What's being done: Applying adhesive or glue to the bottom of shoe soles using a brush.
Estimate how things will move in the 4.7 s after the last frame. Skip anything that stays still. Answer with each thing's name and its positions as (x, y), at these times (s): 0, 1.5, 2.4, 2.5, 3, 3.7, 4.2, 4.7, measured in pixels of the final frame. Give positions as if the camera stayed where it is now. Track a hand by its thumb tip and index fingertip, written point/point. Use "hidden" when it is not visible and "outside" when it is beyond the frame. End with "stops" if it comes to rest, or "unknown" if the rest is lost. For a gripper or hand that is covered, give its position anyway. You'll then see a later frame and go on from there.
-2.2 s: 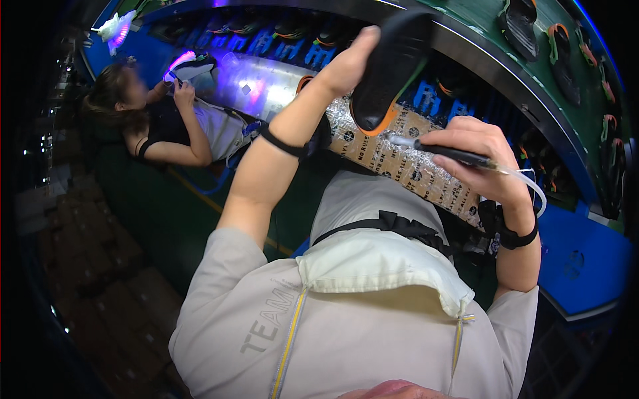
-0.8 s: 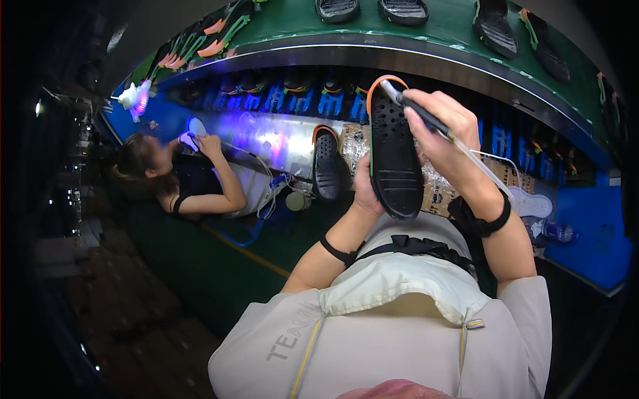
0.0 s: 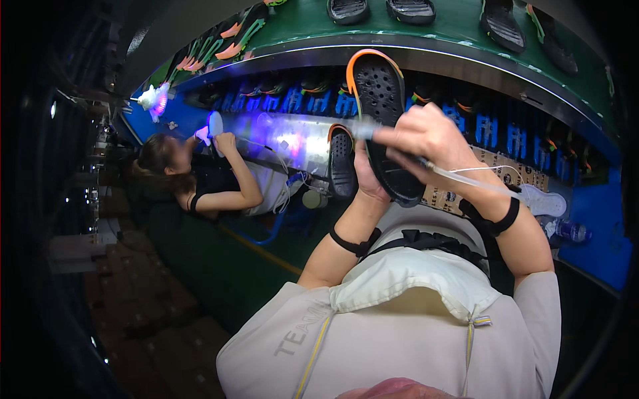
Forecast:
glue brush with feed tube: (401, 146) (427, 190) (466, 168) (472, 167) (488, 165) (490, 146) (451, 124) (460, 167)
black sole with orange-green trim: (384, 125) (403, 115) (380, 156) (377, 158) stops
black sole with orange-green trim: hidden hidden (234, 47) (234, 47) (242, 41) (282, 79) (413, 147) (423, 115)
left hand: (361, 135)/(391, 118) (369, 93)/(404, 86) (365, 146)/(371, 151) (367, 140)/(366, 141) (254, 47)/(248, 37) (293, 76)/(286, 72) (389, 129)/(424, 121) (400, 107)/(438, 111)
right hand: (397, 158)/(382, 144) (426, 199)/(404, 184) (462, 178)/(456, 162) (468, 176)/(461, 161) (484, 173)/(482, 159) (484, 151)/(480, 141) (445, 126)/(440, 118) (450, 164)/(448, 153)

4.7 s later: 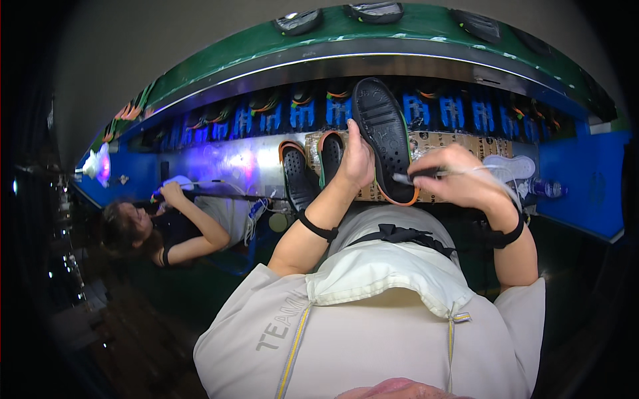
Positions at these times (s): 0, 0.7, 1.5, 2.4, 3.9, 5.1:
glue brush with feed tube: (429, 174) (425, 158) (441, 212) (449, 204) (423, 124) (420, 181)
black sole with orange-green trim: (384, 140) (399, 162) (343, 166) (402, 141) (401, 164) (358, 138)
left hand: (352, 117)/(393, 112) (339, 136)/(378, 114) (261, 144)/(345, 90) (376, 85)/(395, 100) (368, 171)/(407, 149) (333, 163)/(365, 132)
right hand: (418, 174)/(414, 161) (417, 166)/(407, 151) (434, 219)/(418, 211) (448, 215)/(429, 208) (412, 134)/(410, 119) (411, 185)/(397, 175)

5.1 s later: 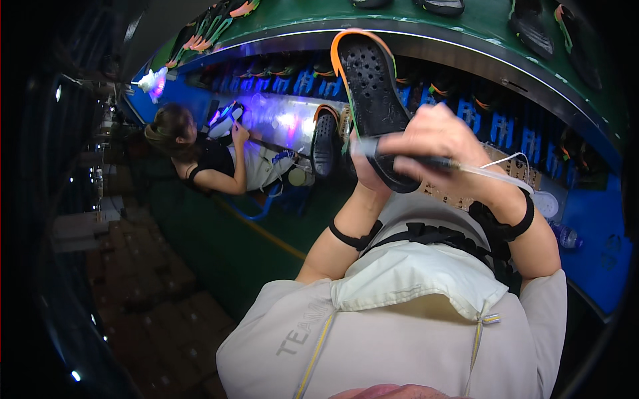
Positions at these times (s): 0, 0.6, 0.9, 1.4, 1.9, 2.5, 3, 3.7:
glue brush with feed tube: (414, 157) (433, 159) (439, 158) (442, 156) (456, 93) (476, 110) (481, 113) (487, 117)
black sole with orange-green trim: (375, 108) (366, 87) (380, 75) (438, 84) (408, 110) (308, 9) (308, 9) hidden
left hand: (351, 127)/(388, 108) (321, 103)/(399, 84) (326, 82)/(407, 75) (382, 74)/(412, 82) (372, 105)/(407, 102) (286, 34)/(296, 34) (327, 1)/(323, 1) (272, 12)/(258, 12)
right hand: (406, 160)/(390, 142) (427, 183)/(408, 162) (435, 186)/(417, 165) (440, 175)/(418, 158) (451, 101)/(445, 87) (475, 116)/(473, 98) unknown

